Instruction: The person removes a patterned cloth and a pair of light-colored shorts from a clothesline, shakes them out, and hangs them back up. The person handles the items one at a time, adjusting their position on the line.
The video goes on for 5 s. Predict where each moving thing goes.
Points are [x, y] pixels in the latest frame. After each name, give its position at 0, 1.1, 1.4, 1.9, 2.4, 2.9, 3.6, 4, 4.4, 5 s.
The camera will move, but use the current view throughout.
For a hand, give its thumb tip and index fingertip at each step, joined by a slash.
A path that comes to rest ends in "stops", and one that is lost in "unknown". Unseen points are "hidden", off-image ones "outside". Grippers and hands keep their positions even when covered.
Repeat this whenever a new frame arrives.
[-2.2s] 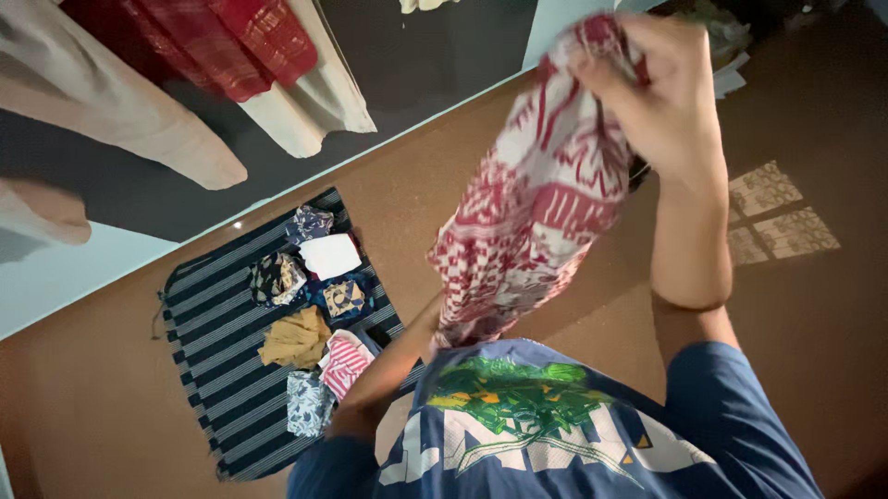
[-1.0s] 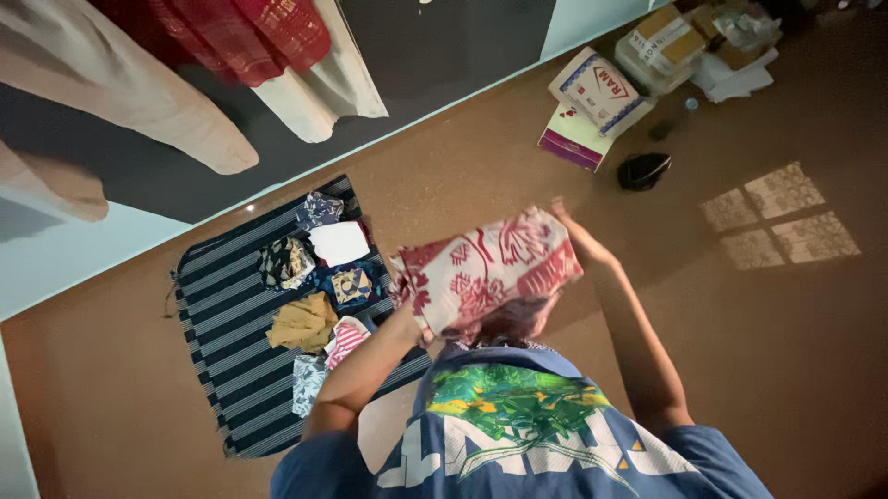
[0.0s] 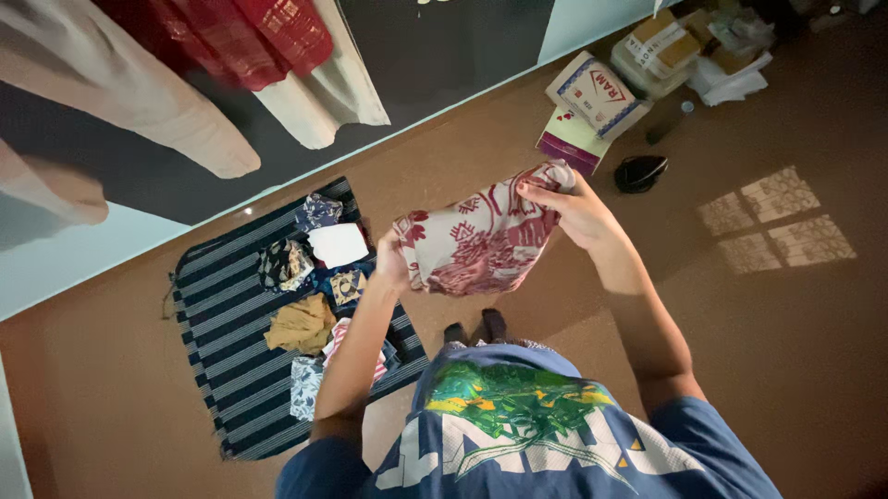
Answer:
red and white patterned cloth: [483, 236] [486, 181] [502, 156] [447, 39] outside outside outside outside outside outside
pale yellow garment: [422, 6] [422, 6] [422, 6] [422, 6] [422, 6] [422, 6] outside outside stops
left hand: [404, 224]/[430, 221] [456, 164]/[432, 120] [478, 151]/[463, 108] outside outside outside outside outside outside outside
right hand: [528, 190]/[529, 182] [535, 156]/[532, 137] [531, 130]/[535, 100] outside outside outside outside outside outside outside

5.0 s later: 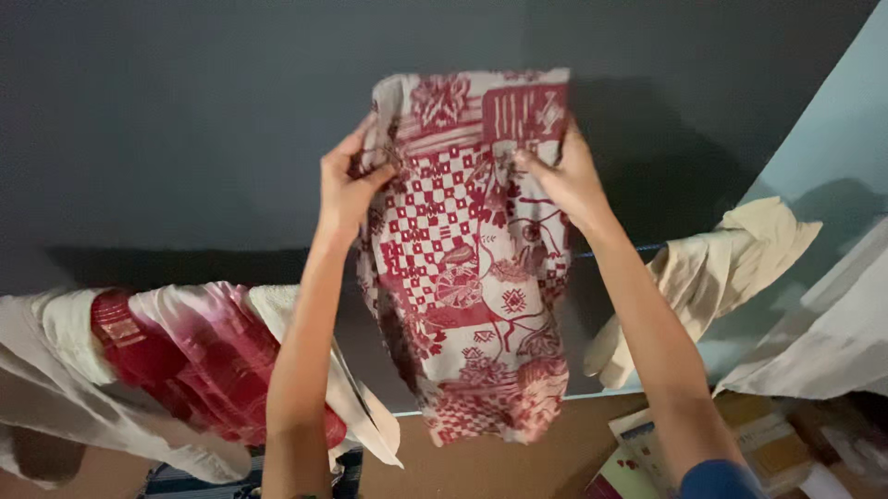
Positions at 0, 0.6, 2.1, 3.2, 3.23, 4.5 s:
red and white patterned cloth: [469, 249] [476, 326] [484, 412] stops
beige elastic-waist pants: [76, 416] [76, 416] outside outside outside outside
cream and red scarf: [187, 353] [187, 353] [187, 353] [219, 390] [223, 387] [225, 495]
left hand: [395, 170]/[378, 117] [441, 279]/[436, 267] [163, 355]/[142, 341] [77, 325]/[66, 317] [82, 322]/[65, 314] outside
right hand: [515, 155]/[532, 117] [500, 250]/[498, 237] [185, 394]/[173, 386] [173, 322]/[159, 306] [177, 321]/[160, 306] [186, 333]/[174, 319]

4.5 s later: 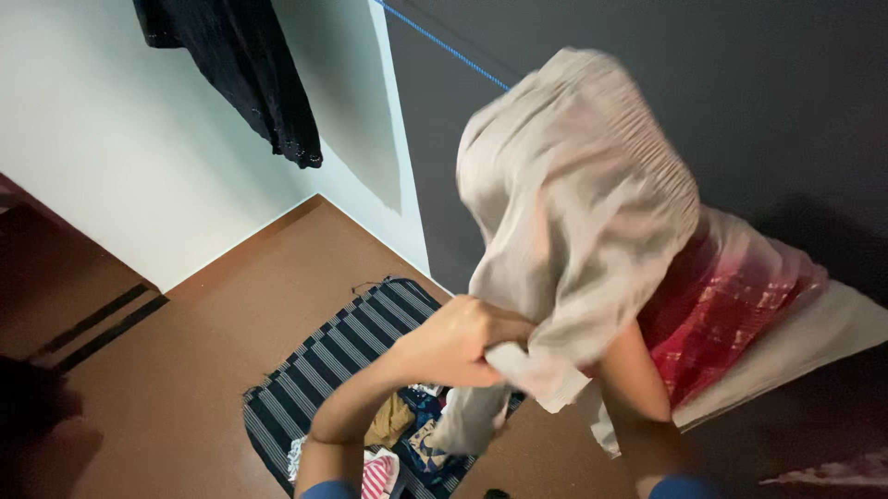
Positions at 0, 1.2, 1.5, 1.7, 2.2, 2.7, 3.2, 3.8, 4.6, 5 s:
beige elastic-waist pants: [576, 222] outside outside outside outside outside outside outside outside outside
left hand: [512, 371]/[533, 344] outside outside outside outside outside [630, 496]/[600, 463] [557, 432]/[549, 387] outside/[596, 476] [557, 346]/[578, 330]
right hand: [590, 195]/[577, 179] outside outside outside outside outside outside outside outside outside

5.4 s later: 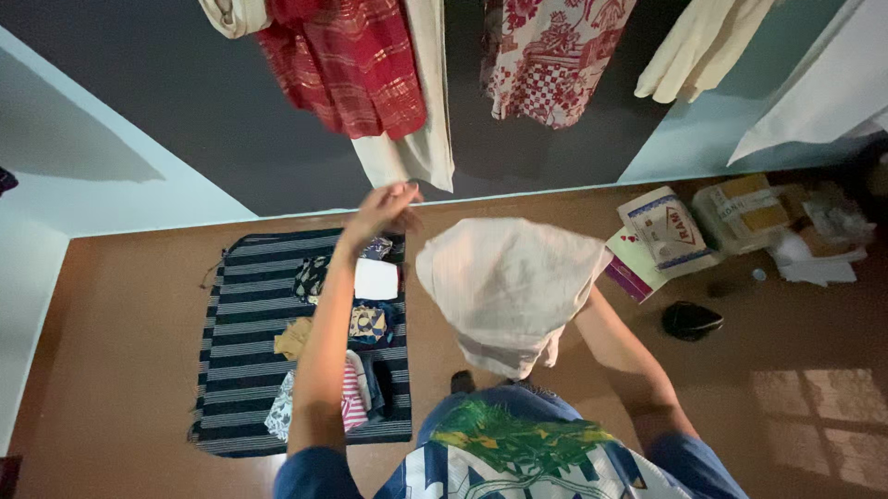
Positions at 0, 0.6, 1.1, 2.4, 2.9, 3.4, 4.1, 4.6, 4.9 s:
beige elastic-waist pants: [506, 288] [549, 245] [525, 296] [521, 262] [544, 80] outside [541, 17] [532, 94] [547, 64]
left hand: [409, 194]/[414, 198] [479, 239]/[480, 223] [464, 270]/[459, 262] [459, 215]/[463, 209] [489, 18]/[489, 3] outside outside outside outside
right hand: [527, 243]/[511, 236] [561, 211]/[540, 204] [563, 262]/[546, 263] [612, 215]/[612, 214] [659, 37]/[655, 22] outside outside outside outside

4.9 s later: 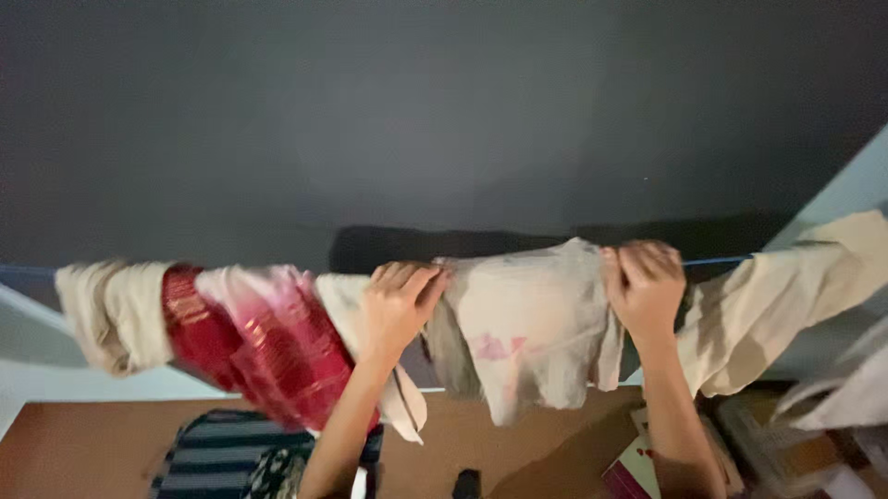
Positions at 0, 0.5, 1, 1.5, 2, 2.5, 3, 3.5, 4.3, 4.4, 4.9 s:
beige elastic-waist pants: [527, 326] outside stops
cream and red scarf: [250, 333] [250, 333] [250, 333] [220, 361] [129, 461] outside outside outside outside outside outside
left hand: [441, 278]/[430, 276] [270, 338]/[264, 342] [232, 335]/[164, 300] [147, 340]/[133, 335] outside outside outside outside outside outside outside
right hand: [609, 249]/[613, 259] [440, 292]/[442, 287] [334, 281]/[348, 253] [343, 266]/[343, 262] [415, 326]/[422, 323] [443, 475]/[454, 454] [461, 464]/[460, 465] outside [469, 482]/[439, 472] outside [491, 487]/[478, 450]

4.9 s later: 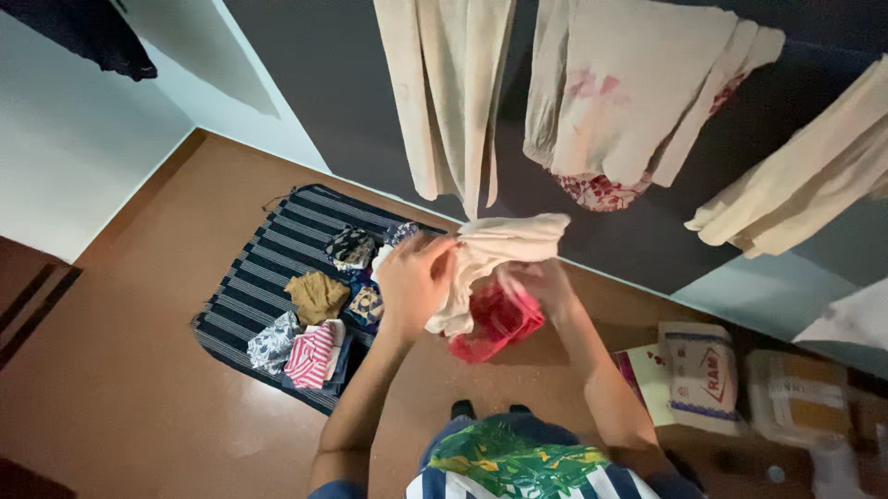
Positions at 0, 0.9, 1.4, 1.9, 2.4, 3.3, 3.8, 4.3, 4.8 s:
cream and red scarf: [488, 277] [533, 283] [530, 271] [491, 248] [489, 238] [518, 199] [515, 199] [515, 193] [526, 290]
left hand: [450, 245]/[450, 239] [490, 236]/[488, 223] [424, 185]/[433, 171] [404, 178]/[415, 166] [352, 146]/[348, 145] [333, 132]/[320, 130] [284, 95]/[284, 87] [310, 105]/[301, 108] [270, 266]/[286, 226]
right hand: [514, 271]/[514, 242] [604, 233]/[564, 234] [705, 263]/[645, 241] [621, 245]/[593, 239] [667, 174]/[662, 175] [814, 116]/[831, 87] [742, 175]/[767, 155] [810, 127]/[818, 125] [851, 361]/outside

